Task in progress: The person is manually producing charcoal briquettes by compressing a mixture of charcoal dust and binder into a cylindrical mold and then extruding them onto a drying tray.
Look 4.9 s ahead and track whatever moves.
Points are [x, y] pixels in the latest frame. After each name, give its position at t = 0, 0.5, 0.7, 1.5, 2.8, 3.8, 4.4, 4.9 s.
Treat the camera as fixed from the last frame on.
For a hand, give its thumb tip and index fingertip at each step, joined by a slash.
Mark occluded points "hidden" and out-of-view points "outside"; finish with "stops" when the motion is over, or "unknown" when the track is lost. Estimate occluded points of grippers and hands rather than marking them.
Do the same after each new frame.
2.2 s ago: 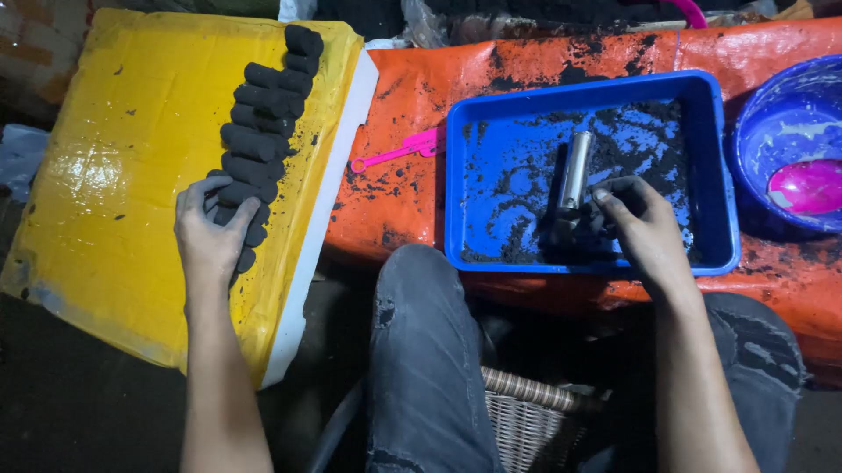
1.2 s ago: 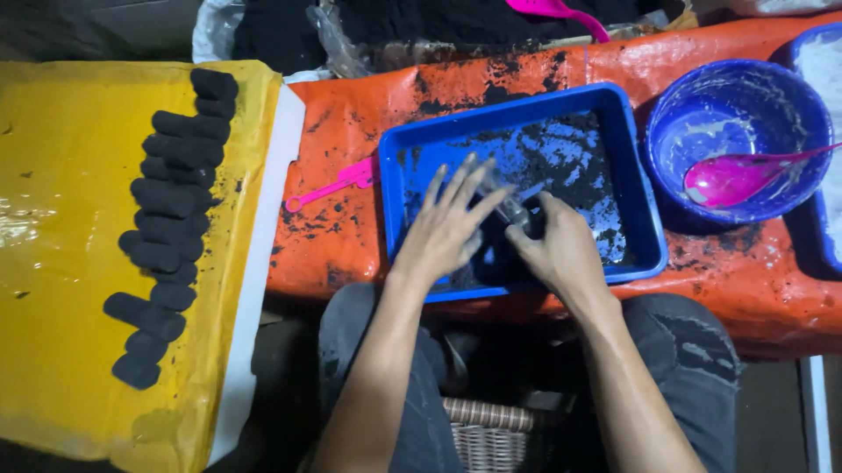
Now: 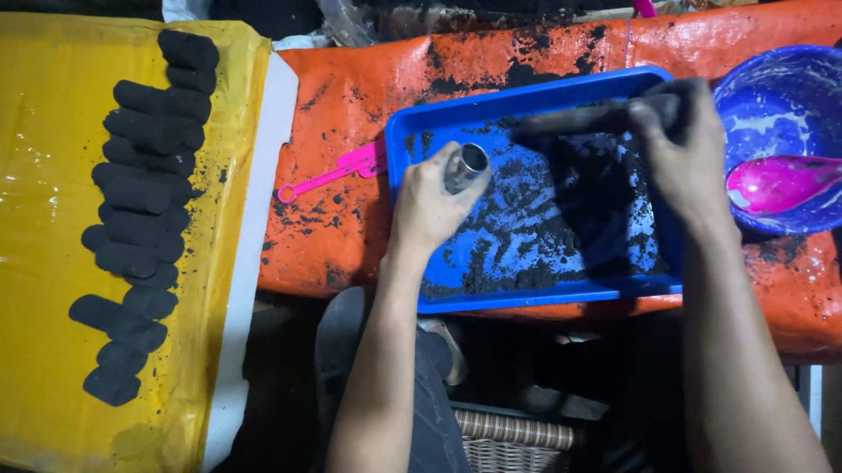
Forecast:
metal cylindrical mold tube: [466, 167] [434, 153] [432, 152] [412, 144] stops
dark plunger rod: [595, 120] [466, 138] stops
left hand: [491, 173]/[481, 170] [463, 150]/[453, 151] [461, 149]/[445, 153] [438, 140]/[423, 137] [437, 140]/[424, 146] stops
right hand: [637, 106]/[653, 98] [602, 160]/[629, 137] [534, 196]/[583, 155] [422, 256]/[411, 242] [457, 283]/[435, 241] [632, 286]/[617, 267] [573, 272]/[564, 263] [534, 275]/[514, 272]

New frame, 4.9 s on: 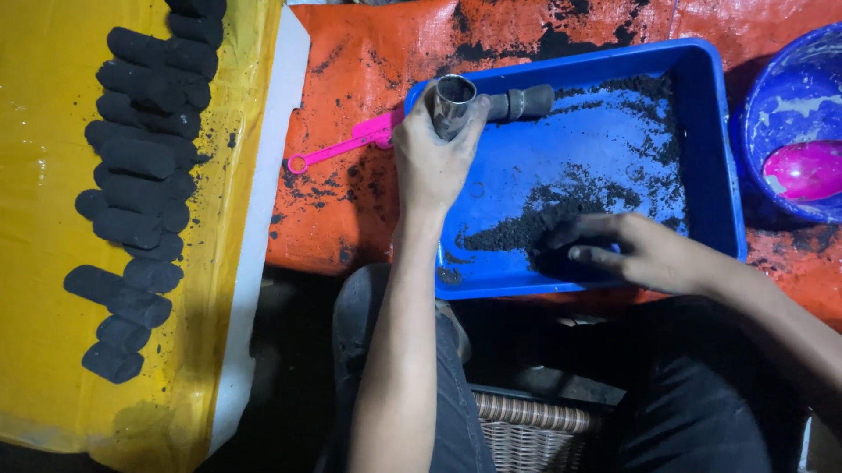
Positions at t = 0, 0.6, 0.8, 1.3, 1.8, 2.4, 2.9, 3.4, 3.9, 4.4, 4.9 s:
metal cylindrical mold tube: [453, 106] [453, 106] [458, 107] [455, 109] [454, 108] [457, 107] [464, 109] [467, 109] [465, 111] [461, 108] [479, 111]
left hand: [484, 103]/[468, 107] [484, 103]/[468, 107] [491, 102]/[469, 106] [487, 104]/[469, 100] [486, 101]/[466, 101] [486, 100]/[466, 106] [488, 102]/[477, 102] [499, 103]/[482, 99] [495, 106]/[480, 100] [498, 103]/[478, 97] [513, 108]/[496, 104]
right hand: [572, 255]/[547, 251] [548, 251]/[523, 239] [476, 296]/[452, 278] [504, 274]/[499, 264] [523, 235]/[593, 166] [529, 268]/[507, 177] [498, 247]/[475, 228] [502, 240]/[505, 229] [502, 225]/[531, 230] [542, 162]/[561, 194] [639, 93]/[632, 95]

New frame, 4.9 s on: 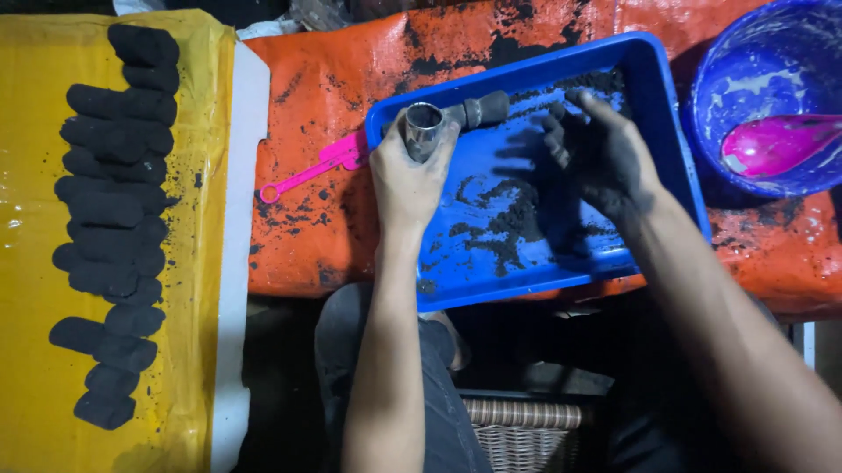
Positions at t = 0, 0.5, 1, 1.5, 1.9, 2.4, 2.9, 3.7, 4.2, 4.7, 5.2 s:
metal cylindrical mold tube: [422, 131] [461, 142] [495, 142] [514, 149] [516, 148] [515, 146] [513, 145] [512, 152] stops
left hand: [454, 126]/[439, 123] [491, 139]/[474, 132] [531, 142]/[509, 127] [545, 149]/[526, 129] [545, 150]/[526, 124] [545, 150]/[528, 139] [535, 156]/[523, 133] [530, 154]/[523, 118] [534, 168]/[508, 136] [525, 177]/[508, 131] [532, 170]/[516, 136]
right hand: [580, 95]/[575, 97] [629, 90]/[618, 152] [581, 95]/[566, 87] [606, 71]/[589, 93] [631, 76]/[633, 121] [590, 68]/[555, 79] [525, 89]/[525, 87] [507, 134]/[489, 106] [533, 211]/[536, 166] [485, 273]/[482, 237] [435, 319]/[462, 304]

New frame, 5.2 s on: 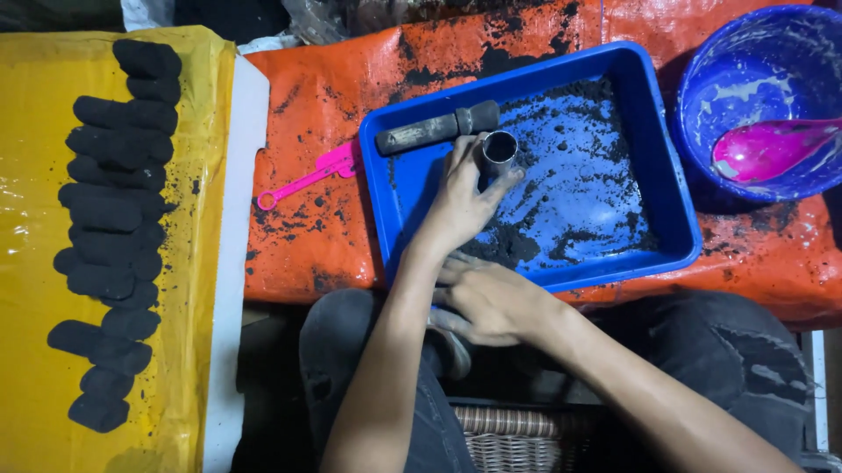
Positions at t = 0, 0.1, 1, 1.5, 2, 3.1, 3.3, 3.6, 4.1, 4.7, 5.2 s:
left hand: [518, 174]/[502, 141] [517, 172]/[502, 136] [515, 178]/[500, 143] [514, 179]/[503, 139] [516, 176]/[501, 145] [518, 170]/[505, 140] [518, 172]/[503, 139] [511, 177]/[501, 136] [497, 186]/[497, 152] [517, 175]/[496, 140] [519, 173]/[498, 145]
right hand: [421, 321]/[449, 306] [430, 325]/[453, 312] [494, 286]/[494, 275] [483, 300]/[473, 286] [541, 257]/[521, 252] [581, 94]/[577, 133] [558, 107]/[550, 121] [534, 81]/[522, 78] [470, 172]/[454, 141] [570, 215]/[580, 169] [479, 292]/[473, 265]

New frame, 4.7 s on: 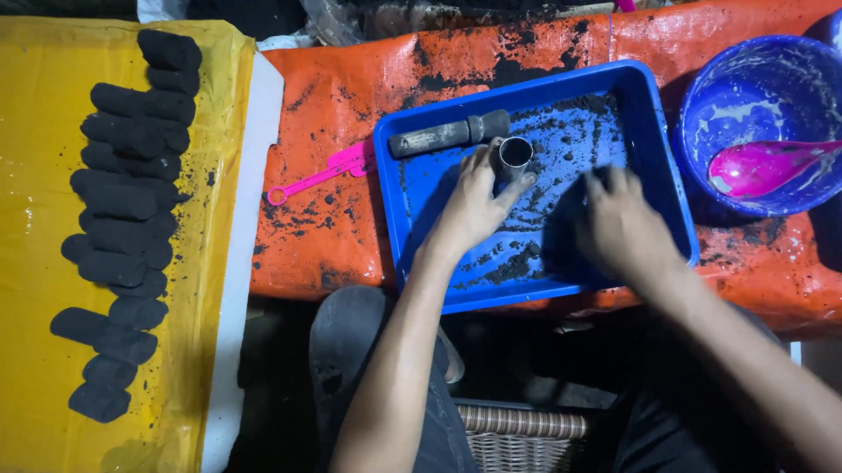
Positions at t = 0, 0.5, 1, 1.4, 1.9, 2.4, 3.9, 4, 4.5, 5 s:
left hand: [532, 182]/[512, 147] [534, 180]/[515, 152] [534, 178]/[515, 150] [534, 179]/[516, 149] [510, 194]/[509, 137] [530, 184]/[519, 150] stops
right hand: [577, 222]/[588, 179] [489, 294]/[482, 268] [476, 296]/[465, 294] [512, 288]/[499, 284] [561, 184]/[542, 168] [536, 153]/[508, 148] [438, 307]/[431, 293] [438, 302]/[426, 289] [456, 312]/[436, 283] [483, 300]/[474, 296]

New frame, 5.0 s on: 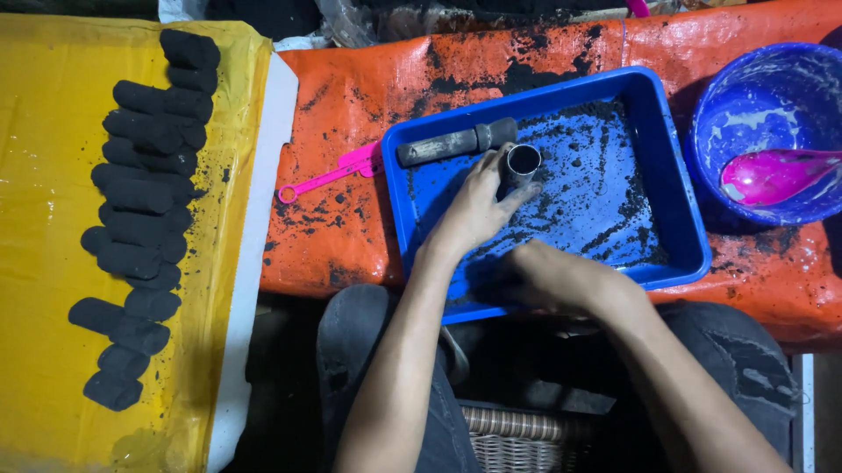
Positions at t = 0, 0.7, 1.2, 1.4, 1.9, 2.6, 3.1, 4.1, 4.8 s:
left hand: [533, 188]/[519, 147] [517, 196]/[523, 147] [540, 187]/[518, 143] [536, 188]/[522, 152] [535, 190]/[525, 151] [519, 200]/[524, 154] [538, 190]/[519, 147] [535, 189]/[523, 150] [530, 193]/[519, 151]
right hand: [490, 301]/[481, 297] [528, 160]/[526, 140] [590, 151]/[592, 114] [563, 160]/[583, 117] [530, 207]/[532, 199] [524, 160]/[526, 148] [555, 221]/[576, 247] [462, 314]/[459, 307] [509, 275]/[496, 271]

